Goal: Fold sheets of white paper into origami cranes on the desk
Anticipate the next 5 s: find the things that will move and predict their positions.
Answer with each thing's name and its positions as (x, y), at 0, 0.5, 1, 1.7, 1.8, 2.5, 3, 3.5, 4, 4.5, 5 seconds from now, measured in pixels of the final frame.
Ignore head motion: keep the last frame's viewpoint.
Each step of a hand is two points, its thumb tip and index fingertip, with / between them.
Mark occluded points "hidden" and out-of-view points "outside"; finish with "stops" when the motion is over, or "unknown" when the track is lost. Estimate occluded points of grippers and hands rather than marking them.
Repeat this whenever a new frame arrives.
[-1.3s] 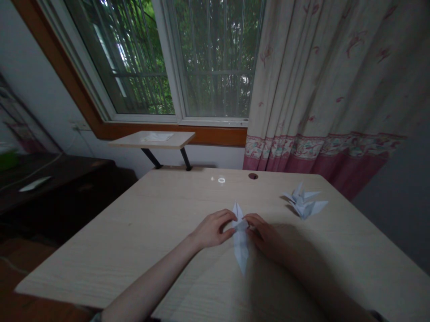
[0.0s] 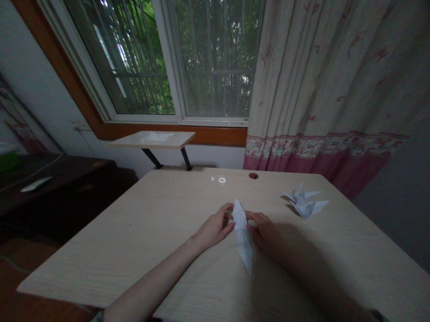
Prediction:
white paper origami crane: (243, 232) (243, 233) (244, 234) (246, 232) (247, 234) (246, 236) (249, 237) (248, 237) (250, 227) (249, 210) (243, 210)
left hand: (233, 225)/(233, 206) (235, 225)/(239, 219) (238, 229)/(239, 221) (238, 228)/(242, 220) (238, 229)/(242, 221) (239, 230)/(241, 220) (241, 232)/(245, 223) (240, 232)/(248, 221) (235, 223)/(241, 215) (233, 227)/(241, 210) (234, 227)/(242, 212)
right hand: (250, 225)/(243, 215) (250, 226)/(240, 214) (248, 227)/(244, 209) (251, 222)/(249, 224) (251, 223)/(250, 224) (249, 226)/(252, 228) (252, 225)/(253, 227) (251, 225)/(253, 227) (253, 221)/(250, 221) (258, 222)/(251, 212) (259, 227)/(245, 218)

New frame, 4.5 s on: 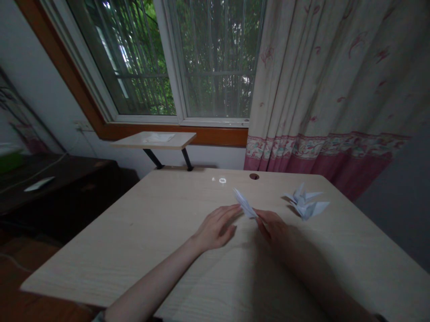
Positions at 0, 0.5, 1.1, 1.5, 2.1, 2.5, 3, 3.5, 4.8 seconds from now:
white paper origami crane: (250, 211) (243, 211) (246, 234) (243, 236) (243, 237) (244, 235) (244, 219) stops
left hand: (233, 228)/(242, 210) (234, 228)/(243, 213) (237, 226)/(238, 221) (236, 228)/(239, 222) (238, 236)/(242, 229) (238, 242)/(242, 231) (237, 228)/(241, 218) (236, 228)/(243, 215) (241, 230)/(243, 220)
right hand: (259, 223)/(251, 212) (259, 228)/(245, 218) (256, 230)/(245, 227) (255, 233)/(245, 233) (258, 238)/(248, 235) (257, 241)/(247, 233) (253, 229)/(248, 223) (252, 226)/(245, 213) (251, 225)/(249, 220)

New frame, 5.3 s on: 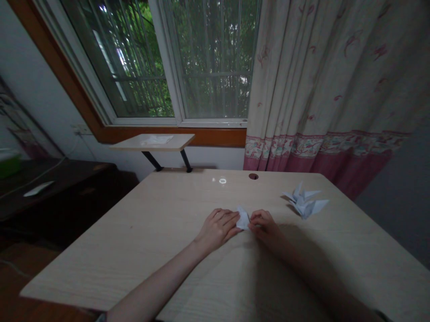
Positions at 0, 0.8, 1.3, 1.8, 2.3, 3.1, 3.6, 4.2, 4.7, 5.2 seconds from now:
white paper origami crane: (243, 219) (242, 217) (242, 224) (242, 224) (242, 221) (243, 220) (244, 222) (244, 221) (244, 227) (245, 228)
left hand: (241, 230)/(243, 218) (237, 227)/(236, 226) (240, 235)/(244, 229) (241, 236)/(246, 229) (243, 234)/(242, 228) (238, 228)/(236, 209) (239, 228)/(237, 210) (237, 225)/(236, 226) (240, 230)/(244, 226) (239, 229)/(244, 229)
right hand: (250, 223)/(251, 230) (250, 225)/(250, 228) (248, 228)/(243, 229) (249, 229)/(243, 226) (245, 238)/(242, 230) (249, 235)/(246, 232) (248, 233)/(244, 221) (249, 232)/(244, 221) (247, 239)/(242, 229) (251, 232)/(245, 231)

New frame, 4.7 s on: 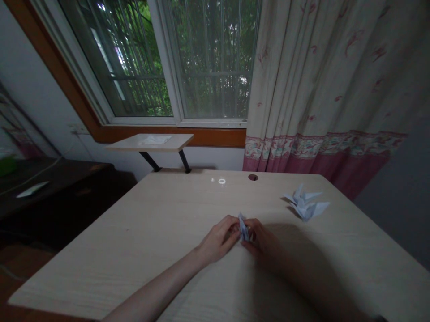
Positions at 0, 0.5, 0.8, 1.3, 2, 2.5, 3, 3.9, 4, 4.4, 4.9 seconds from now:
white paper origami crane: (244, 230) (244, 231) (244, 232) (244, 233) (242, 215) (241, 215) (240, 222) (243, 224) (245, 227) (245, 228) (245, 232)
left hand: (240, 233)/(243, 229) (238, 232)/(243, 231) (240, 233)/(239, 235) (232, 234)/(233, 234) (226, 210)/(228, 214) (223, 209)/(223, 208) (223, 209)/(224, 211) (234, 225)/(237, 225) (234, 226)/(238, 225) (234, 225)/(238, 225) (232, 232)/(243, 219)
right hand: (246, 242)/(241, 232) (251, 235)/(244, 234) (251, 231)/(248, 235) (256, 233)/(254, 235) (259, 216)/(255, 214) (260, 213)/(260, 216) (256, 219)/(259, 227) (266, 210)/(259, 226) (270, 207)/(263, 228) (253, 227)/(252, 223) (253, 230)/(252, 230)

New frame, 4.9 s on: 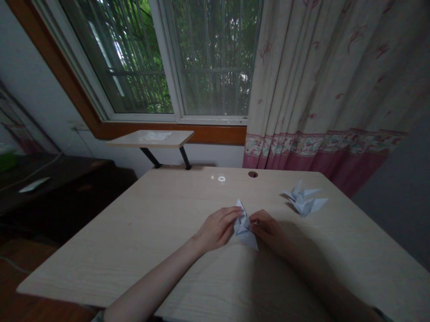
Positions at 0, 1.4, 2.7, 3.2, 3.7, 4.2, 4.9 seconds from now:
white paper origami crane: (244, 227) (243, 225) (248, 227) (304, 225) (305, 221) stops
left hand: (232, 227)/(243, 214) (234, 221)/(234, 218) (244, 246)/(244, 237) (279, 237)/(288, 232) (285, 230)/(294, 225) (281, 229)/(286, 214) (232, 257)/(231, 230)
right hand: (252, 225)/(251, 225) (251, 226)/(251, 228) (260, 232)/(258, 237) (316, 234)/(315, 237) (314, 228)/(311, 230) (313, 227)/(312, 226) (259, 260)/(255, 237)

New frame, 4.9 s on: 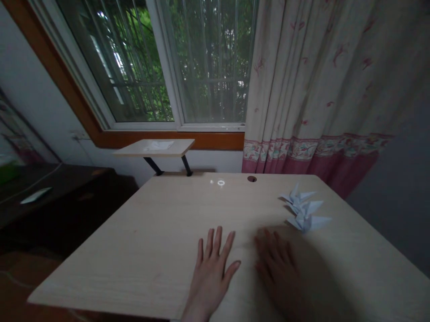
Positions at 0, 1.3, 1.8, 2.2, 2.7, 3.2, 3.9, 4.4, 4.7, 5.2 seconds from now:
white paper origami crane: (304, 223) (305, 221) (299, 227) (289, 240) (271, 320) outside (260, 298) (271, 313) (266, 305) outside
left hand: (235, 260)/(233, 234) (268, 296)/(272, 276) unknown
right hand: (260, 262)/(256, 240) (308, 230)/(315, 225) (312, 222)/(309, 224) (306, 245)/(302, 245) (280, 296)/(268, 291) outside outside/(265, 291) outside/(263, 321) outside/(274, 298) outside

